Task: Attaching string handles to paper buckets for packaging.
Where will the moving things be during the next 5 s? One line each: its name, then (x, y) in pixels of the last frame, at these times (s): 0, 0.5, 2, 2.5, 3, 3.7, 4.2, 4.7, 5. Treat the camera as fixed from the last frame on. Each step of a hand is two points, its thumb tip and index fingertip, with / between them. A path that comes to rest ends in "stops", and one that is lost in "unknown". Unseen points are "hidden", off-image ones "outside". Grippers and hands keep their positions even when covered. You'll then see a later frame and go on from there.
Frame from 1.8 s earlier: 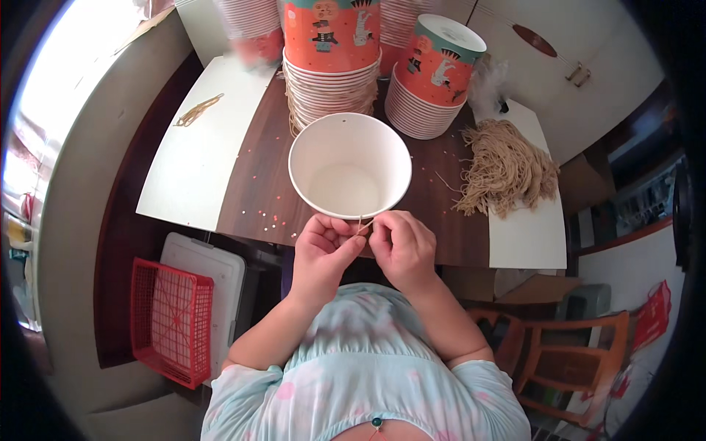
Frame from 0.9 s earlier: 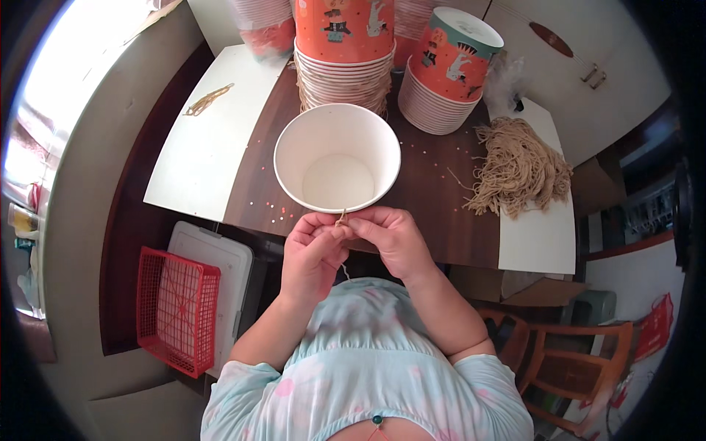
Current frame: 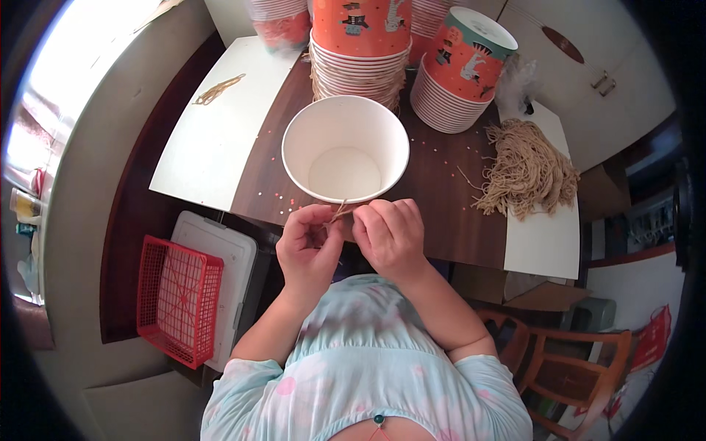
orange Halloween paper bucket: (345, 151) (345, 151) (321, 152) (325, 153) (324, 155) (327, 149) (322, 156) (315, 167) (355, 155)
tan twine string: (340, 214) (341, 212) (332, 213) (344, 211) (343, 214) (342, 218) (324, 231) (338, 259) (356, 245)
left hand: (337, 224)/(326, 209) (336, 224)/(325, 209) (329, 219)/(318, 212) (336, 225)/(332, 217) (336, 229)/(337, 222) (335, 235)/(337, 231) (324, 255)/(326, 248) (332, 299)/(337, 292) (320, 300)/(329, 279)
right hand: (362, 216)/(361, 210) (358, 215)/(360, 206) (344, 214)/(330, 211) (355, 205)/(345, 207) (354, 205)/(346, 205) (365, 223)/(366, 194) (338, 245)/(333, 231) (339, 234)/(338, 225) (383, 220)/(380, 213)

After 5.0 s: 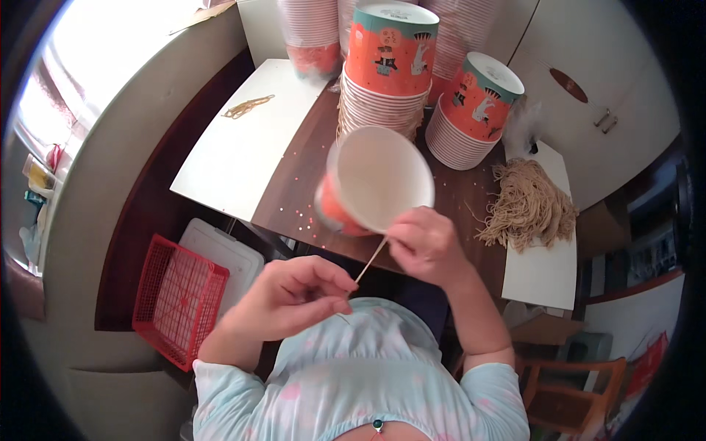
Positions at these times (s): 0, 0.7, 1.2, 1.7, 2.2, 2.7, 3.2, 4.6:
orange Halloween paper bucket: (375, 182) (425, 205) (436, 204) (436, 204) (429, 208) (428, 209) (444, 216) (449, 226)
tan twine string: (372, 259) (411, 222) (461, 212) (411, 210) (431, 222) (430, 224) (402, 202) (422, 230)
left hand: (337, 304)/(347, 285) (388, 170)/(399, 162) (393, 178)/(407, 166) (409, 177)/(425, 162) (376, 168)/(385, 163) (381, 175)/(391, 171) (392, 202)/(388, 200) (388, 248)/(388, 245)
right hand: (395, 241)/(394, 234) (480, 236)/(471, 225) (452, 179)/(446, 189) (404, 191)/(392, 172) (405, 182)/(404, 188) (403, 181)/(403, 186) (407, 205)/(407, 204) (417, 261)/(422, 253)

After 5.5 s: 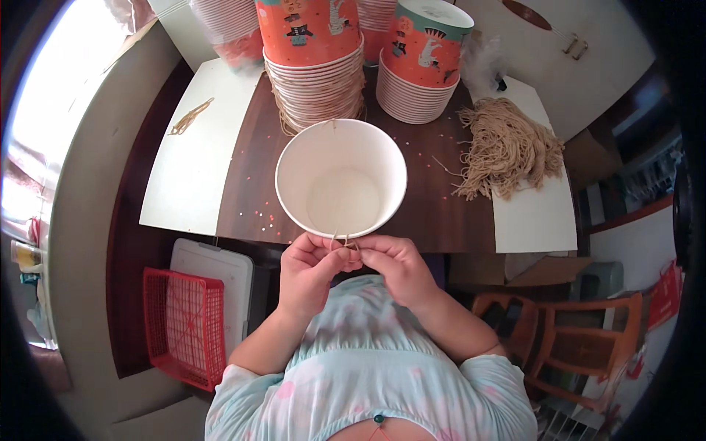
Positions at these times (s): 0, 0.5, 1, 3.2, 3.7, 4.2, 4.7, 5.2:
orange Halloween paper bucket: (341, 180) (341, 175) (344, 178) outside (310, 9) stops
orange Halloween paper bucket: (427, 42) (427, 42) (427, 42) (427, 42) (427, 42) (424, 37) outside (430, 87)
tan twine string: (344, 241) (339, 209) (343, 209) (300, 52) (305, 113) hidden hidden hidden
left hand: (342, 251)/(338, 247) (343, 256)/(340, 245) (343, 256)/(342, 246) (273, 60)/(279, 63) (307, 109)/(311, 113) (350, 169)/(353, 171) (326, 7)/outside (372, 127)/(349, 81)
right hand: (362, 251)/(346, 245) (365, 236)/(347, 236) (362, 240)/(344, 238) outside (329, 98)/(302, 79) (437, 25)/(446, 16) outside (496, 133)/(484, 124)

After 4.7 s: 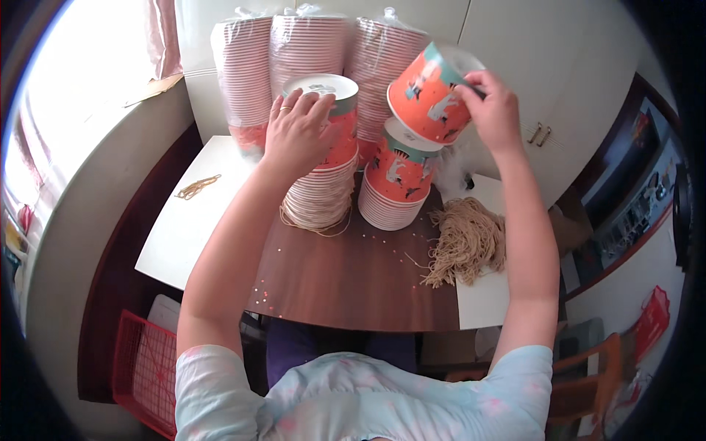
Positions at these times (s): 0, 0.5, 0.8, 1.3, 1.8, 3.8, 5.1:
orange Halloween paper bucket: (435, 94) (403, 201) (343, 261) (352, 269) (352, 269) (377, 269) (378, 270)
tan twine string: hidden hidden hidden (404, 256) (407, 242) (417, 254) (417, 250)
left hand: (332, 125)/(330, 96) (358, 230)/(343, 192) (297, 253)/(299, 224) (307, 262)/(296, 239) (379, 278)/(376, 277) (330, 290)/(325, 266) (327, 285)/(326, 280)
right hand: (461, 88)/(468, 81) (456, 231)/(446, 224) (437, 261)/(438, 258) (408, 260)/(412, 256) (394, 286)/(397, 278) (347, 273)/(348, 271) (346, 283)/(343, 273)

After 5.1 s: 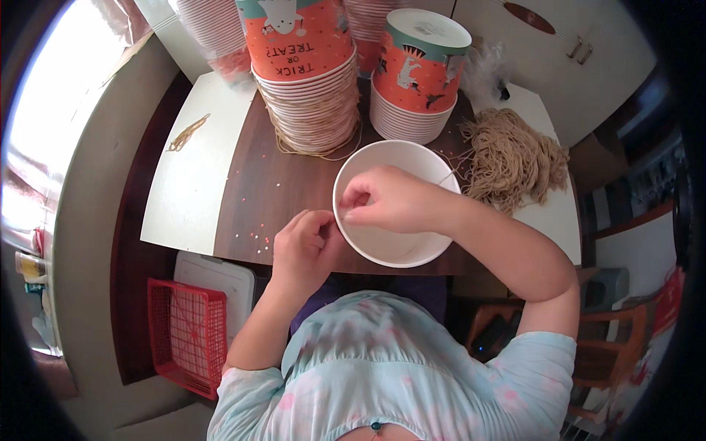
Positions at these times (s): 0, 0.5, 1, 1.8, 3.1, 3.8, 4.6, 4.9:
orange Halloween paper bucket: (396, 204) (390, 190) (348, 183) (346, 197) (339, 194) (313, 194) (320, 194) (325, 184)
tan twine string: (447, 176) (336, 233) (354, 232) (334, 257) (324, 255) (317, 254) (326, 252) (328, 249)
left hand: (332, 226)/(331, 220) (317, 253)/(319, 251) (342, 226)/(336, 221) (333, 253)/(335, 225) (314, 256)/(309, 242) (313, 260)/(292, 247) (321, 263)/(319, 256) (310, 265)/(306, 263)
right hand: (355, 224)/(352, 209) (382, 259)/(387, 235) (370, 247)/(367, 236) (352, 293)/(351, 278) (343, 261)/(340, 251) (329, 254)/(311, 250) (340, 248)/(320, 246) (352, 233)/(336, 238)

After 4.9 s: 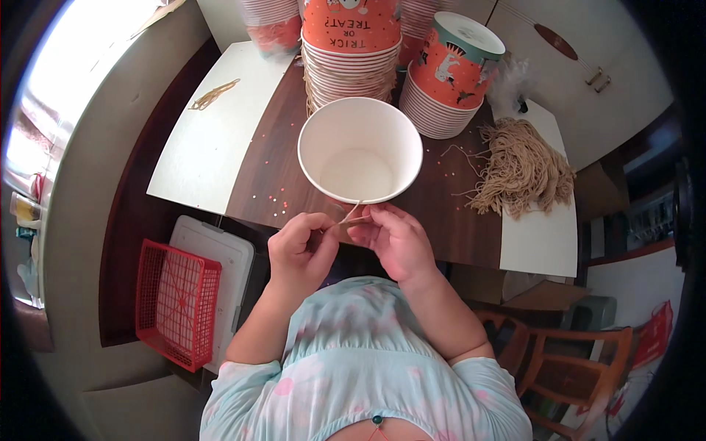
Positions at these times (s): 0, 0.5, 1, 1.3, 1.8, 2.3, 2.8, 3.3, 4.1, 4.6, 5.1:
orange Halloween paper bucket: (360, 152) (335, 152) (334, 169) (376, 185) (382, 189) (382, 189) (363, 193) (355, 199) (362, 204) (365, 209) (371, 204)
tan twine string: (351, 217) (344, 224) (362, 255) (340, 209) (391, 160) (393, 217) (404, 230) (385, 236) (400, 236) (404, 239) (419, 226)
left hand: (332, 230)/(329, 226) (343, 250)/(347, 250) (354, 299)/(362, 299) (261, 205)/(265, 211) (330, 179)/(334, 195) (351, 166)/(358, 168) (319, 157)/(319, 152) (344, 145)/(329, 148) (342, 154)/(343, 148) (342, 164)/(346, 155) (347, 169)/(339, 151)
right hand: (375, 206)/(359, 209) (367, 230)/(367, 203) (372, 219)/(366, 216) (436, 223)/(433, 220) (403, 156)/(398, 170) (343, 167)/(326, 145) (404, 163)/(401, 163) (406, 169)/(407, 170) (410, 169)/(409, 168) (411, 172)/(409, 170) (408, 164)/(408, 161)

